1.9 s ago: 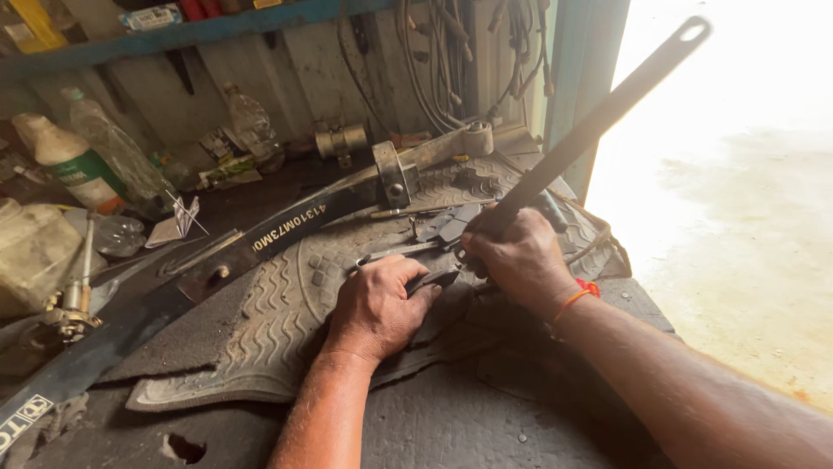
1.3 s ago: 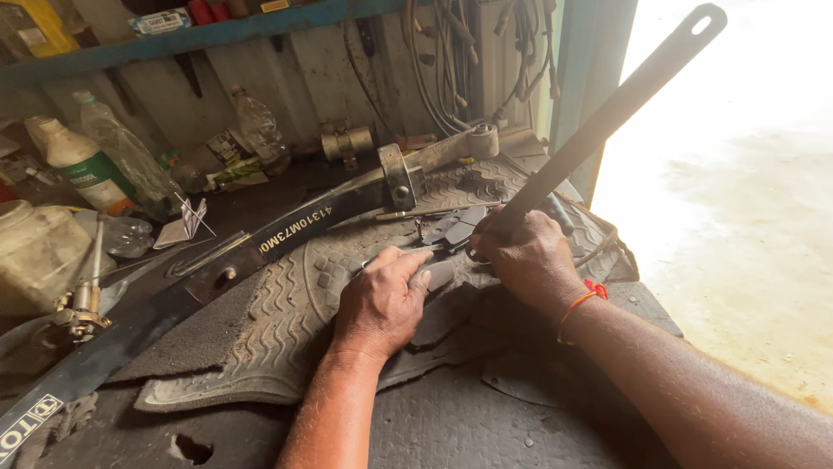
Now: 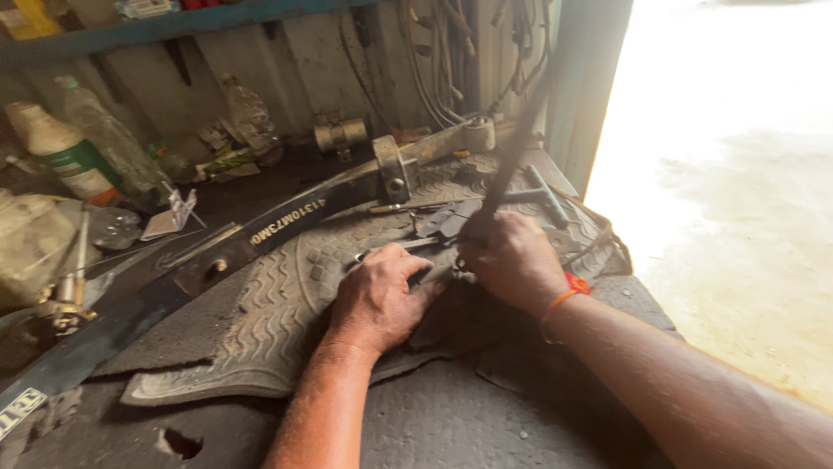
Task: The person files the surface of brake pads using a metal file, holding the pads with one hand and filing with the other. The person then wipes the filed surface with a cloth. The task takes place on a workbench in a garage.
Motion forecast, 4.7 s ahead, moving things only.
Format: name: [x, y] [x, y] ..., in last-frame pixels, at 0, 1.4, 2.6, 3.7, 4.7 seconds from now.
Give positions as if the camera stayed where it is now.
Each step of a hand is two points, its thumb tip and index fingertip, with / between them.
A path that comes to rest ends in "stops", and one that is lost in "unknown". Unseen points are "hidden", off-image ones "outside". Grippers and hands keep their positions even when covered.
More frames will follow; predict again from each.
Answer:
long flat metal file blade: [523, 130] [546, 122] [586, 128] [581, 142] [566, 138]

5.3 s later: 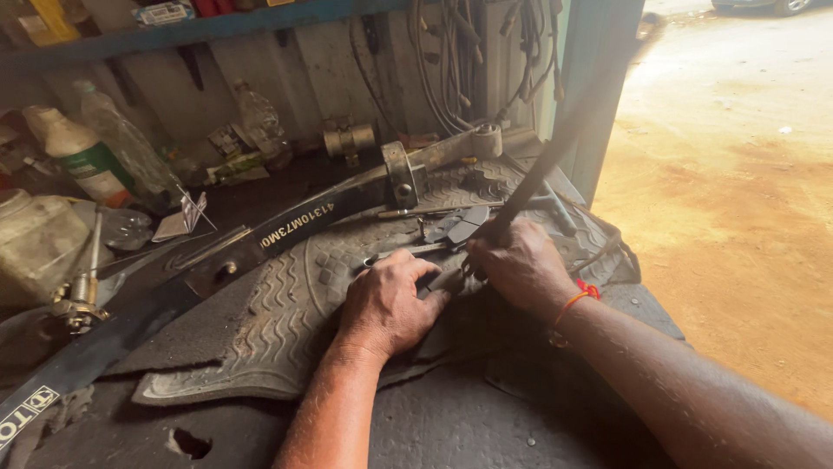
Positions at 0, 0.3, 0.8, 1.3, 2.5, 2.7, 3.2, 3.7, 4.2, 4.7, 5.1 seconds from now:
long flat metal file blade: [557, 146] [563, 144] [551, 154] [578, 145] [577, 146] [562, 154] [556, 142] [596, 158] [600, 149] [574, 143] [605, 144]

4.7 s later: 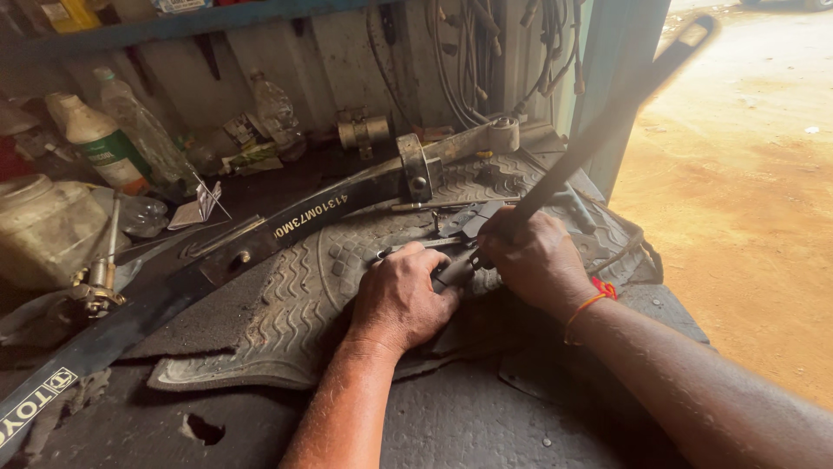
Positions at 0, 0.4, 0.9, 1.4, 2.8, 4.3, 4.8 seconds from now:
long flat metal file blade: [596, 137] [629, 139] [611, 140] [581, 150] [624, 155] [615, 145] [617, 170]
dark grey brake pad: [453, 270] [452, 271] [452, 267] [452, 268] [447, 272] [455, 267] [441, 255]
left hand: [456, 289]/[446, 268] [455, 289]/[444, 268] [455, 281]/[448, 264] [463, 276]/[452, 263] [455, 287]/[448, 256] [457, 297]/[455, 262] [440, 256]/[438, 257]
right hand: [485, 241]/[486, 238] [498, 235]/[494, 239] [491, 235]/[487, 240] [482, 251]/[479, 256] [492, 228]/[489, 232] [487, 226]/[493, 223] [468, 235]/[463, 240]

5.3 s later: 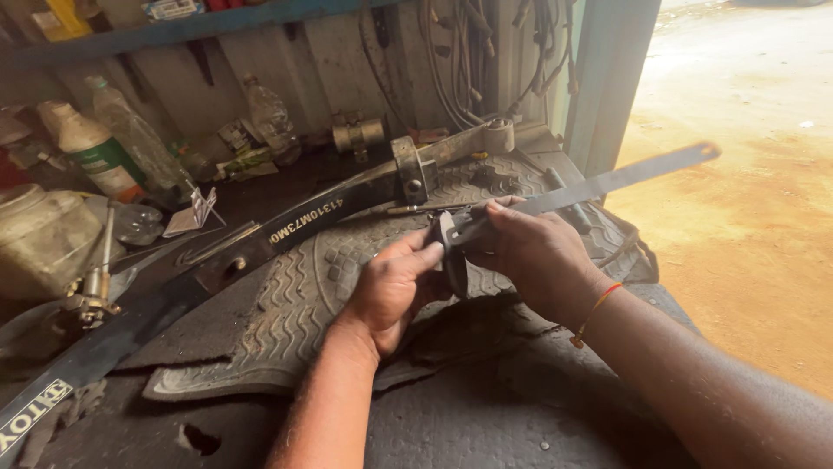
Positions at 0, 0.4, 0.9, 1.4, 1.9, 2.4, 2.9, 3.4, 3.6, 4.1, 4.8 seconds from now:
long flat metal file blade: [583, 191] [625, 177] [622, 193] [619, 206] [630, 193] [613, 183] [616, 173] [601, 166] [603, 164] [590, 164] [621, 161]
dark grey brake pad: [449, 257] [428, 258] [429, 264] [429, 268] [426, 270] [430, 279] [436, 276] [427, 272] [431, 271] [429, 268] [435, 274]
left hand: [432, 247]/[456, 234] [414, 232]/[423, 231] [403, 222]/[413, 225] [410, 225]/[418, 243] [401, 230]/[396, 233] [411, 244]/[396, 251] [430, 256]/[407, 256] [450, 287]/[409, 254] [448, 296]/[417, 253] [445, 293]/[419, 257] [447, 293]/[423, 259]
right hand: [497, 210]/[481, 215] [485, 215]/[477, 215] [456, 245]/[448, 241] [450, 252]/[445, 248] [473, 262]/[469, 250] [468, 260]/[463, 251] [475, 254]/[471, 247] [472, 255]/[470, 248] [471, 252]/[469, 246] [475, 256]/[470, 252] [479, 242]/[476, 244]

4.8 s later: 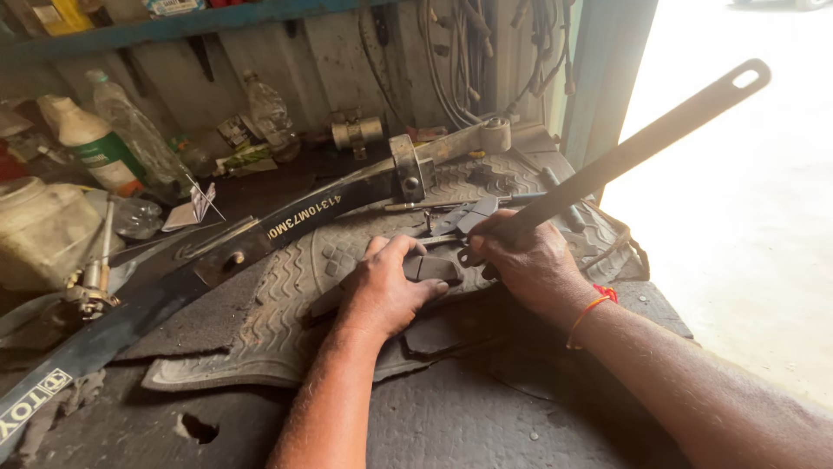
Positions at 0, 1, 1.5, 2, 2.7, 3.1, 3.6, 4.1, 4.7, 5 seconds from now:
long flat metal file blade: [616, 160] [608, 156] [558, 154] [606, 153] [606, 146] [558, 166] [598, 144] [614, 147] [606, 149] [596, 142]

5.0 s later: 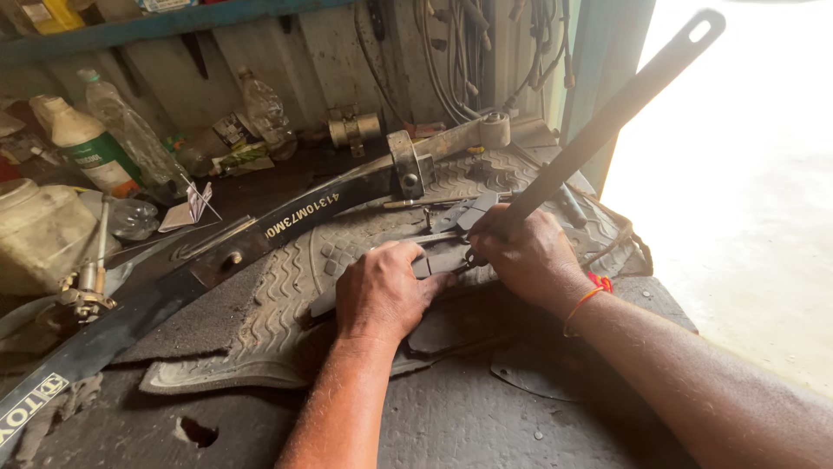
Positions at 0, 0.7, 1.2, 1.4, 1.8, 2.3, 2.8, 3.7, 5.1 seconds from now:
long flat metal file blade: [595, 137] [600, 136] [605, 136] [604, 144] [549, 177] [596, 146] [554, 171] [564, 155] [588, 149]
right hand: [480, 240]/[478, 237] [486, 236]/[484, 234] [478, 234]/[478, 231] [471, 237]/[473, 231] [476, 237]/[476, 228] [470, 241]/[471, 233] [470, 246]/[472, 234] [468, 243]/[469, 236] [464, 249]/[464, 238]

